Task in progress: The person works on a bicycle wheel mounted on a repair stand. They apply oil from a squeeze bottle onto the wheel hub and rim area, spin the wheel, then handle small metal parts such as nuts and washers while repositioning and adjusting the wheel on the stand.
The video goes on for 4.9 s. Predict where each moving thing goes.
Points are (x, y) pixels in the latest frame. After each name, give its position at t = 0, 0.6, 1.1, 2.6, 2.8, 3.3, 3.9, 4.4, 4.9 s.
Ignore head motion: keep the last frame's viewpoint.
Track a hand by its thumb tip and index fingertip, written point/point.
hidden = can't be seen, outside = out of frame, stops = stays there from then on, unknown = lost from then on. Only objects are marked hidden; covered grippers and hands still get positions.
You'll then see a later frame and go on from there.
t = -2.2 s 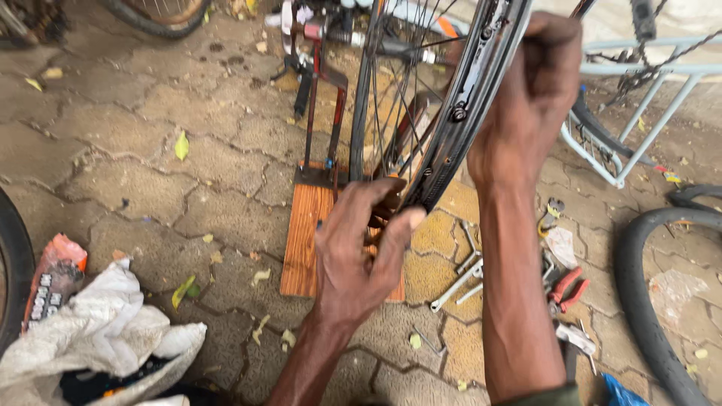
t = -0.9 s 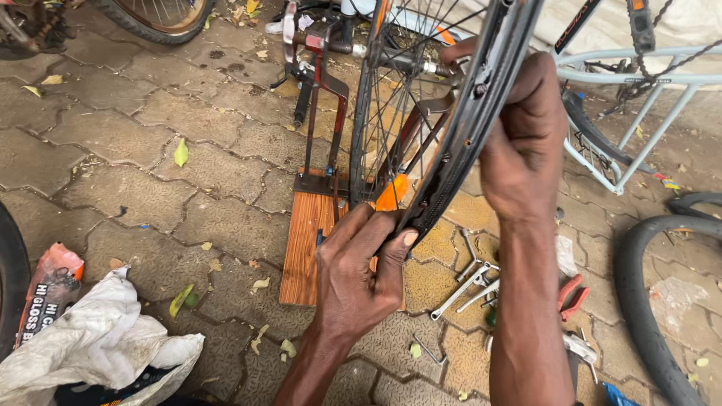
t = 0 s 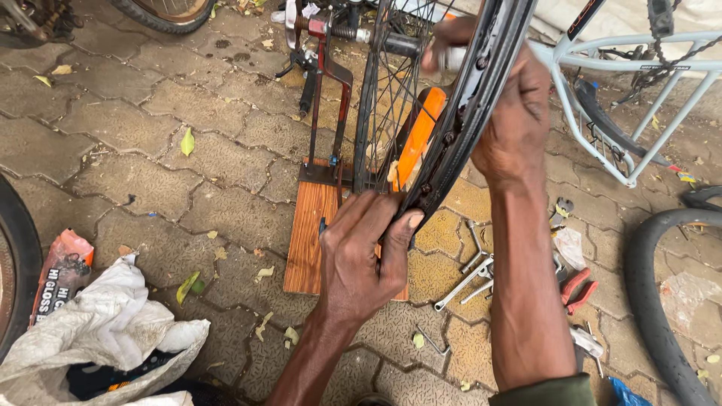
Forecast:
black spoked bicycle wheel: (438, 99) (442, 88) (438, 95) (442, 80) (437, 83) (439, 75) stops
small round metal spoke wrench: (451, 59) (452, 69) (453, 78) hidden (570, 71) (604, 73) (656, 77) (547, 82) (506, 90)
orange spoke reflector: (420, 135) (417, 145) (416, 149) (435, 83) (442, 84) (472, 86) (474, 84) (267, 194) (267, 194)
left hand: (409, 213)/(402, 219) (410, 214)/(405, 215) (413, 214)/(406, 218) (402, 217)/(397, 226) (403, 219)/(393, 225) (398, 225)/(401, 223) (402, 225)/(395, 229) (403, 223)/(393, 226) (391, 221)/(385, 231)
right hand: (448, 62)/(444, 31) (437, 27)/(486, 57) (433, 76)/(468, 74) (509, 66)/(523, 61) (538, 90)/(561, 85) (515, 81)/(520, 87) (572, 74)/(592, 90) (532, 86)/(548, 85) (479, 123)/(510, 116)

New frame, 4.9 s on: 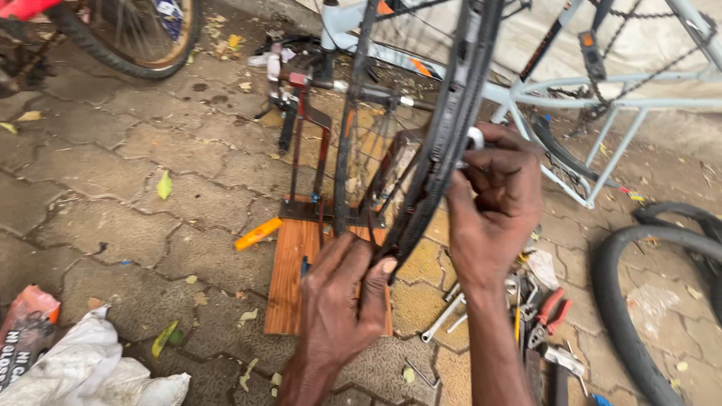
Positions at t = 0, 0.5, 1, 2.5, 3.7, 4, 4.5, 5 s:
black spoked bicycle wheel: (415, 124) (406, 140) (410, 125) (409, 132) (406, 135) (408, 134) (406, 138) (420, 181)
small round metal spoke wrench: (473, 141) (457, 133) (441, 125) (422, 109) (415, 119) (413, 124) (417, 102) (460, 203)
left hand: (380, 258)/(375, 267) (383, 259)/(374, 260) (391, 248)/(376, 257) (389, 242)/(384, 244) (381, 248)/(375, 256) (383, 248)/(376, 252) (383, 249)/(375, 259) (442, 175)/(439, 126)
right hand: (452, 168)/(478, 162) (433, 151)/(437, 123) (447, 123)/(442, 102) (435, 117)/(444, 113) (411, 107)/(418, 74) (394, 134)/(445, 111) (412, 120)/(442, 109) (470, 202)/(473, 216)

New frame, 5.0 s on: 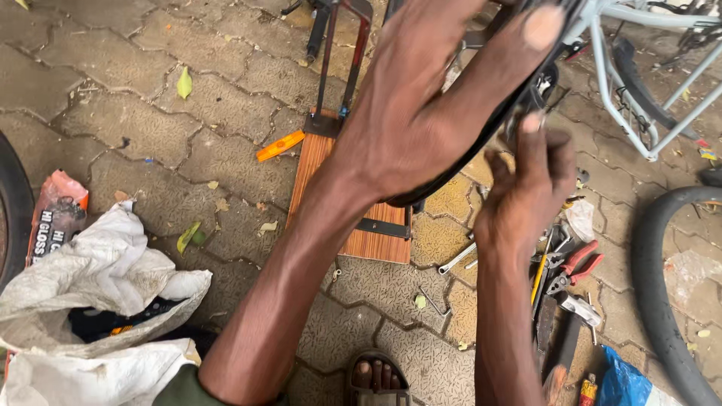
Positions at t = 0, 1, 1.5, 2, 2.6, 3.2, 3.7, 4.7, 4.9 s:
black spoked bicycle wheel: (479, 90) (459, 100) (451, 100) (451, 100) (452, 87) (478, 70) (462, 70) (465, 78) (445, 85)
small round metal spoke wrench: (521, 124) hidden hidden hidden (466, 226) (444, 234) (440, 238) (442, 225) (434, 204)
left hand: (532, 61)/outside (311, 112)/(352, 131) (313, 126)/(328, 146) (330, 184)/(330, 174) (380, 133)/(375, 124) (480, 140)/(415, 124) (456, 149)/(406, 159) (460, 123)/(443, 124) (418, 153)/(402, 129)

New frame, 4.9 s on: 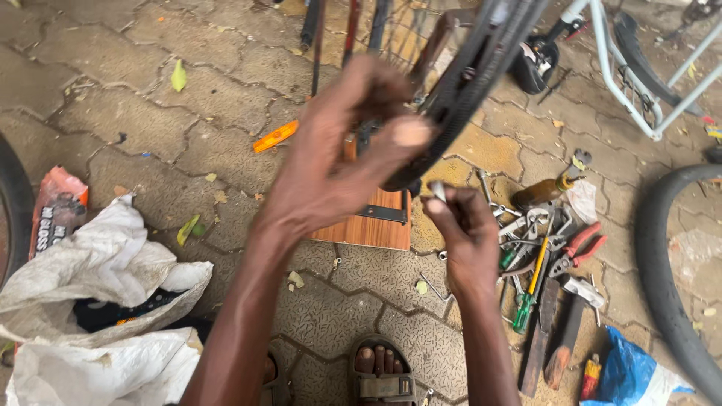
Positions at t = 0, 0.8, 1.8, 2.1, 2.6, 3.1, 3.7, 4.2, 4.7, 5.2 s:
black spoked bicycle wheel: (446, 68) (417, 85) (456, 28) (456, 27) (458, 28) (463, 13) (460, 12) (456, 28) (464, 9) (464, 6)
small round metal spoke wrench: (437, 192) (427, 155) outside outside outside hidden hidden hidden outside outside
left hand: (419, 138)/(402, 114) (370, 197)/(375, 175) (416, 150)/(415, 143) (418, 147)/(414, 143) (417, 151)/(416, 145) (425, 143)/(424, 114) (426, 140)/(420, 140) (424, 144)/(416, 142) (438, 136)/(416, 97) (424, 146)/(419, 134)
right hand: (429, 206)/(441, 196) (411, 171)/(435, 132) outside outside outside outside outside outside outside outside

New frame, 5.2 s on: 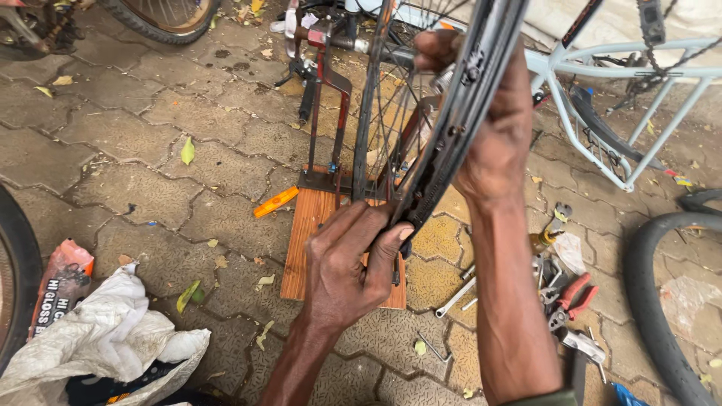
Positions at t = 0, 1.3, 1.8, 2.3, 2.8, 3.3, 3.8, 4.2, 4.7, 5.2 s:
black spoked bicycle wheel: (431, 107) (431, 108) (430, 107) (432, 106) (433, 101) (433, 98) (428, 106) (433, 100) (433, 99) (435, 92)
small round metal spoke wrench: (444, 79) hidden hidden (509, 59) (479, 61) (450, 63) (454, 44) (453, 47) stops
left hand: (403, 226)/(399, 215) (404, 222)/(402, 214) (401, 223)/(394, 223) (417, 216)/(392, 178) (407, 215)/(401, 204) (405, 218)/(399, 218) (406, 211)/(400, 215) (416, 193)/(405, 204) (421, 186)/(406, 201) (425, 177)/(407, 192)
right hand: (447, 77)/(458, 51) (478, 52)/(451, 63) (425, 45)/(477, 79) (473, 81)/(510, 62) (482, 57)/(445, 48) (421, 62)/(484, 81) (459, 73)/(477, 37) (487, 40)/(498, 1) (484, 22)/(498, 15) (472, 37)/(475, 15)

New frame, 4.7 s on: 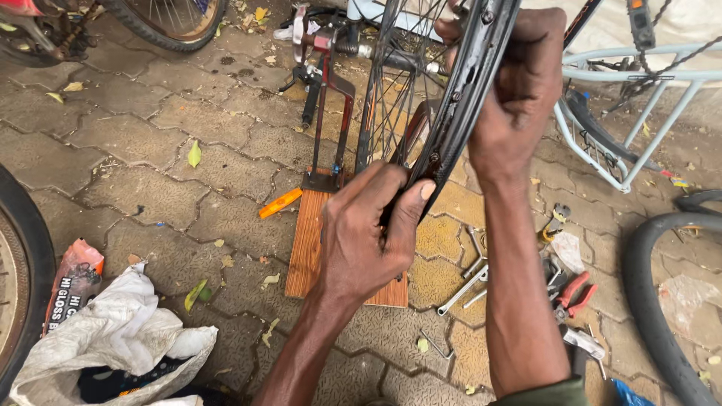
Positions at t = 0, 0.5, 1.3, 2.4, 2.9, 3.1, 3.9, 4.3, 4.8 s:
black spoked bicycle wheel: (434, 101) (435, 96) (434, 101) (432, 106) (425, 142) (423, 159) (408, 193) (417, 178) (420, 173)
small round metal spoke wrench: (451, 55) (451, 57) (444, 48) (446, 64) (507, 116) (482, 196) (423, 278) (420, 284) (417, 289)
left hand: (423, 184)/(409, 199) (427, 175)/(410, 190) (417, 198)/(409, 174) (414, 200)/(408, 168) (380, 224)/(384, 218) (339, 203)/(354, 207) (414, 201)/(374, 197) (420, 194)/(376, 203) (431, 193)/(384, 204)
right hand: (481, 30)/(494, 23) (470, 44)/(473, 23) (469, 70)/(475, 43) (418, 54)/(471, 66) (487, 134)/(495, 134) (473, 201)/(480, 203) (418, 281)/(420, 286) (415, 287)/(415, 297) (413, 292)/(412, 302)

